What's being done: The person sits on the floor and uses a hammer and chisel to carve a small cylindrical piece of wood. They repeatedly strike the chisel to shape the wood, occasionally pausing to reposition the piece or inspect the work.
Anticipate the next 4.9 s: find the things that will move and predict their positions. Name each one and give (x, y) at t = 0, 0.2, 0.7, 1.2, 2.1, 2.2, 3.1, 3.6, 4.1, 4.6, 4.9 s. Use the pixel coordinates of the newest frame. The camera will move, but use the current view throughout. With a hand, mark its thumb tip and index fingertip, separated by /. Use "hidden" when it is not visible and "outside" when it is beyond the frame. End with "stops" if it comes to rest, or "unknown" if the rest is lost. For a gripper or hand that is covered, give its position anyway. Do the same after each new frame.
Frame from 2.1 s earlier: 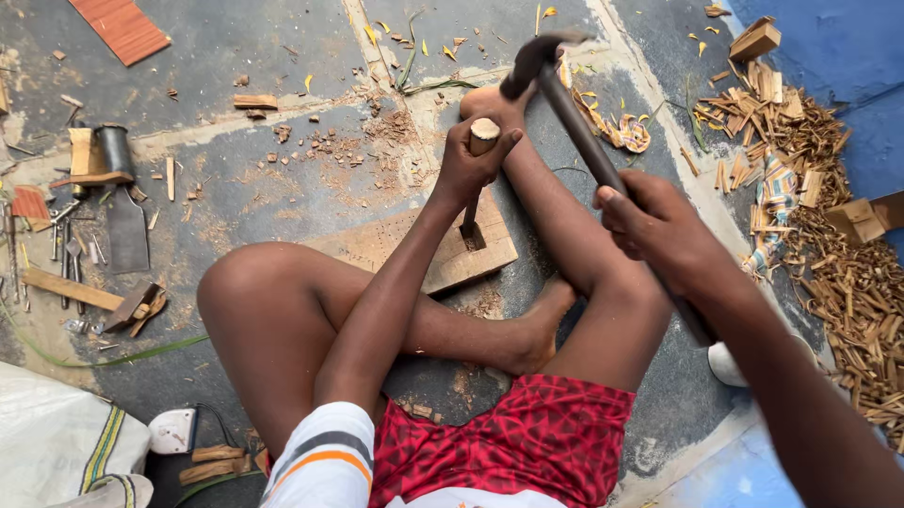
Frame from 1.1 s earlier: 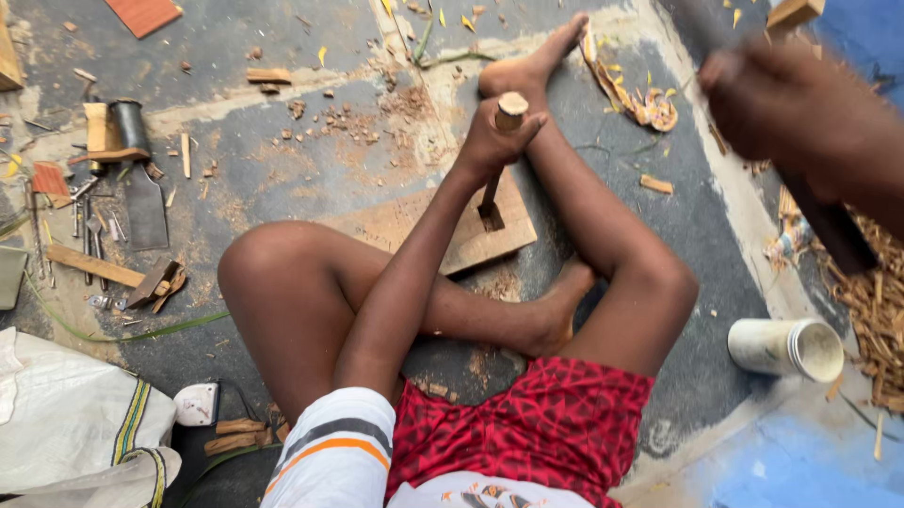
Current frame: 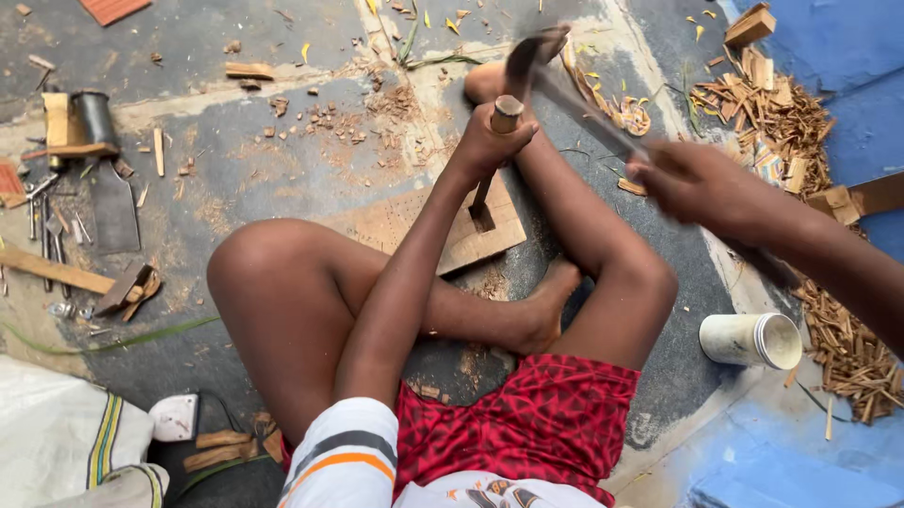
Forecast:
claw hammer: (614, 138) (693, 145) (556, 309) (544, 311) (525, 313) (531, 315) (527, 322) (531, 323) (529, 321) (527, 324) (530, 330)
narrow wooden-handled chisel: (493, 158) (493, 160) (500, 211) (508, 273) (444, 159) (457, 163) (456, 159) (490, 197) (421, 144) (459, 151) (450, 163)
left hand: (535, 127)/(517, 133) (537, 132)/(516, 140) (532, 202)/(508, 202) (543, 267)/(515, 258) (465, 105)/(463, 125) (471, 104)/(471, 120) (481, 124)/(472, 131) (524, 182)/(492, 190) (436, 86)/(429, 114) (503, 124)/(488, 121) (483, 121)/(470, 129)
right hand: (636, 155)/(645, 179) (707, 196)/(705, 225) (549, 361)/(546, 364) (526, 353)/(530, 356) (502, 354)/(508, 351) (507, 353)/(513, 349) (514, 364)/(515, 364) stops

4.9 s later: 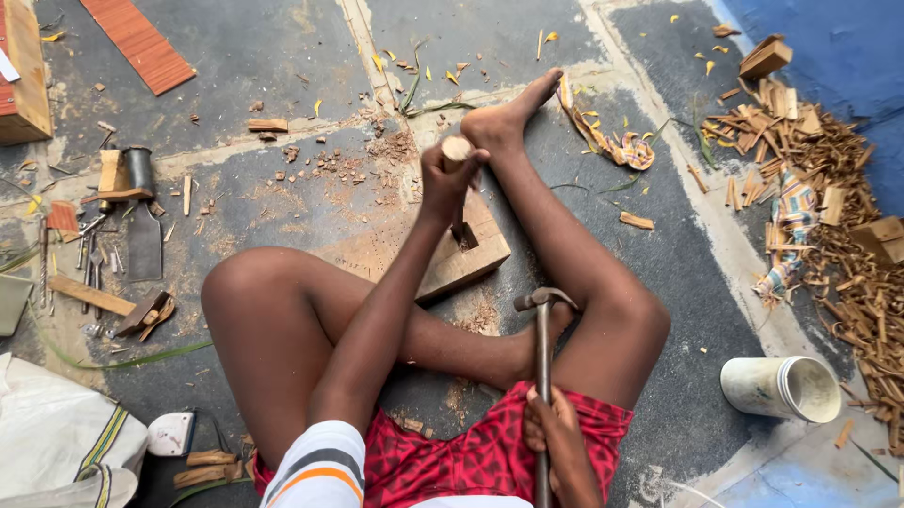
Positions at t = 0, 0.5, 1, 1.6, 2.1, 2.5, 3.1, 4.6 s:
claw hammer: (544, 364) (635, 317) (608, 254) (761, 227) (695, 256) (617, 368) (585, 385) (564, 306)
narrow wooden-handled chisel: (458, 192) (480, 198) (501, 194) (509, 192) (501, 194) (405, 187) (430, 197) (426, 207)
left hand: (488, 152)/(478, 160) (521, 177)/(506, 186) (541, 198)/(523, 198) (542, 205)/(530, 202) (537, 202)/(522, 201) (409, 141)/(410, 157) (432, 155)/(426, 154) (456, 210)/(448, 165)
right hand: (531, 395)/(532, 399) (611, 384)/(593, 383) (606, 312)/(595, 315) (716, 303)/(716, 309) (668, 315)/(661, 331) (603, 418)/(601, 425) (574, 432)/(573, 439) (546, 362)/(543, 364)

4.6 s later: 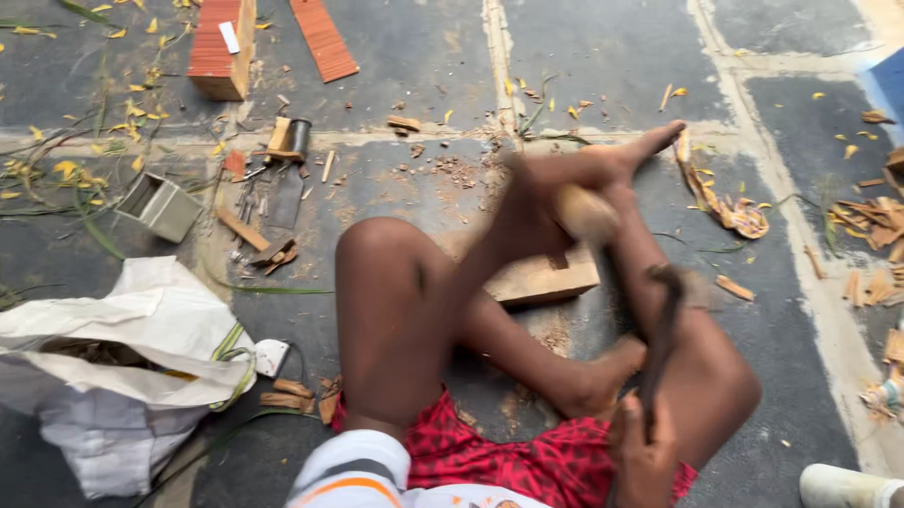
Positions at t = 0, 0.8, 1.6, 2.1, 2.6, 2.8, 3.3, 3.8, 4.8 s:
claw hammer: (660, 353) (592, 399) (609, 396) (611, 396) (610, 389) (608, 389) (610, 390) (621, 391) (735, 271)
narrow wooden-handled chisel: (565, 219) (368, 309) stops
wide dark metal chisel: (291, 174) (324, 164) (344, 109) (505, 111) (639, 217) (636, 219) (627, 219) stops
left hand: (595, 225)/(600, 185) (344, 184)/(318, 174) (349, 89)/(353, 90) (508, 108)/(514, 83) (638, 211)/(632, 194) (631, 218)/(632, 206) (629, 216)/(622, 204) (651, 198)/(635, 203) (661, 202)/(648, 202)
right hand: (629, 403)/(624, 404) (592, 445)/(603, 436) (611, 441)/(620, 444) (610, 437)/(618, 437) (609, 433)/(615, 430) (610, 429)/(614, 428) (610, 430)/(616, 428) (616, 435)/(613, 440) (745, 304)/(719, 316)

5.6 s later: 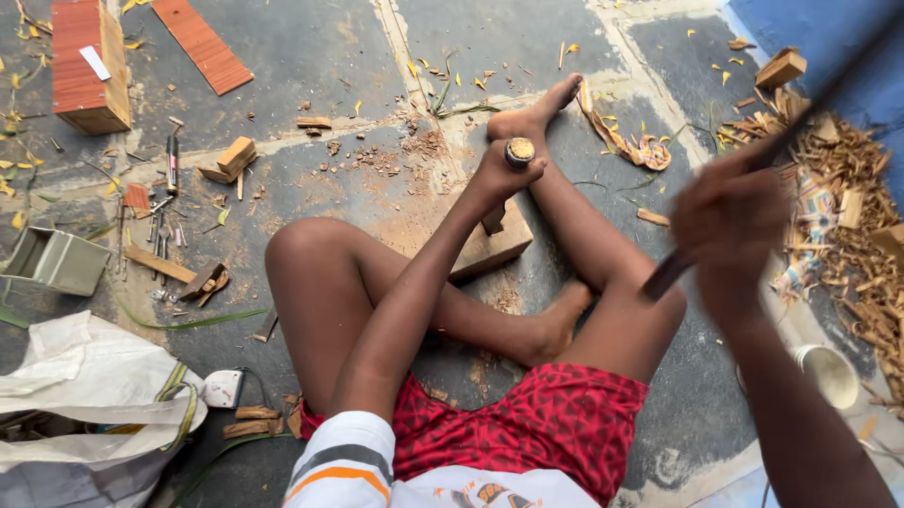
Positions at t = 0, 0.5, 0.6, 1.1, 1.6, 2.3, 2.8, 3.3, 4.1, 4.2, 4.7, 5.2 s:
claw hammer: (791, 130) (832, 119) (570, 213) (595, 265) (627, 270) (597, 310) (569, 323) (579, 344) (549, 358) (560, 350) (559, 349) (563, 315)
wide dark metal chisel: (506, 183) (505, 187) (501, 189) (509, 185) (509, 188) (506, 191) (518, 180) (526, 178) (439, 216) (515, 182) (514, 185) (541, 166)
left hand: (542, 165)/(528, 171) (540, 170)/(528, 173) (540, 167)/(527, 169) (542, 174)/(533, 171) (540, 172)/(528, 169) (538, 175)/(528, 182) (546, 169)/(531, 178) (550, 168)/(536, 176) (484, 200)/(470, 194) (527, 185)/(505, 169) (553, 191)/(536, 183) (552, 187)/(537, 184)
right hand: (707, 192)/(706, 193) (723, 165)/(727, 172) (606, 229)/(604, 238) (632, 227)/(626, 235) (661, 203)/(675, 186) (595, 331)/(583, 346) (568, 348)/(557, 366) (577, 369)/(568, 386) (555, 383)/(545, 398) (557, 371)/(546, 387) (560, 372)/(549, 387) (567, 355)/(558, 370)

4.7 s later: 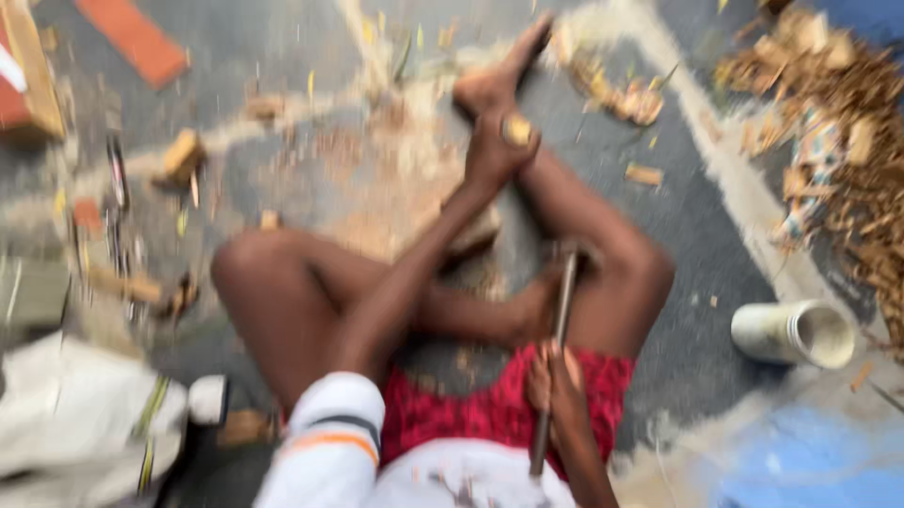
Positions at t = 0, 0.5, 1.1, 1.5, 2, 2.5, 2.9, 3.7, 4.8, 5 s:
claw hammer: (561, 325) (564, 289) (564, 319) (565, 325) (538, 312) (539, 318) (553, 331) (491, 310) (482, 326) (487, 339)
wide dark metal chisel: (508, 147) (539, 121) (476, 181) (553, 157) (535, 135) (454, 175) (468, 177) (460, 173) (526, 133) (473, 174)
left hand: (553, 151)/(533, 142) (551, 145)/(534, 143) (503, 168)/(489, 172) (538, 126)/(525, 136) (558, 132)/(546, 124) (486, 158)/(479, 151) (503, 162)/(488, 146) (506, 165)/(477, 168) (556, 132)/(545, 132) (503, 161)/(496, 151)
right hand: (561, 349)/(550, 363) (568, 332)/(559, 347) (560, 334)/(553, 349) (551, 339)/(544, 351) (536, 334)/(527, 349) (537, 337)/(529, 352) (551, 340)/(541, 352) (508, 349)/(519, 342) (494, 365)/(499, 365) (496, 374)/(503, 373)

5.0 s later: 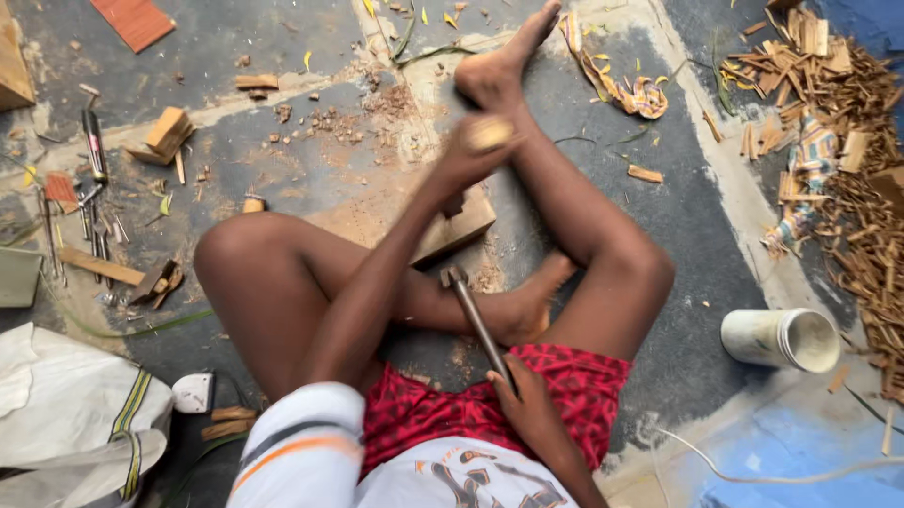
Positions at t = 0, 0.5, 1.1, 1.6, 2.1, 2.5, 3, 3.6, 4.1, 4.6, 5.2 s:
claw hammer: (483, 336) (487, 330) (487, 319) (484, 327) (488, 322) (499, 307) (492, 301) (491, 312) (494, 310) (472, 297) (490, 304)
wide dark metal chisel: (473, 164) (534, 142) (535, 131) (474, 159) (407, 191) (533, 125) (425, 167) (397, 212) (474, 146) (491, 124) (455, 161)
wooden block with square hole: (404, 222) (398, 221) (395, 216) (392, 239) (411, 225) (411, 215) (410, 217) (410, 217) (410, 217) (371, 215) (389, 216)
left hand: (506, 151)/(499, 140) (561, 133)/(546, 123) (572, 136)/(554, 128) (496, 150)/(480, 135) (445, 171)/(436, 167) (560, 126)/(550, 115) (453, 142)/(445, 142) (409, 188)/(399, 204) (496, 151)/(489, 140) (517, 110)/(505, 106) (495, 152)/(466, 159)
right hand: (492, 372)/(498, 370) (489, 358)/(496, 366) (494, 354)/(498, 363) (484, 359)/(488, 368) (493, 355)/(493, 360) (501, 338)/(502, 349) (492, 335)/(494, 343) (492, 343)/(492, 350) (496, 338)/(495, 346) (475, 332)/(476, 339) (491, 331)/(497, 325)

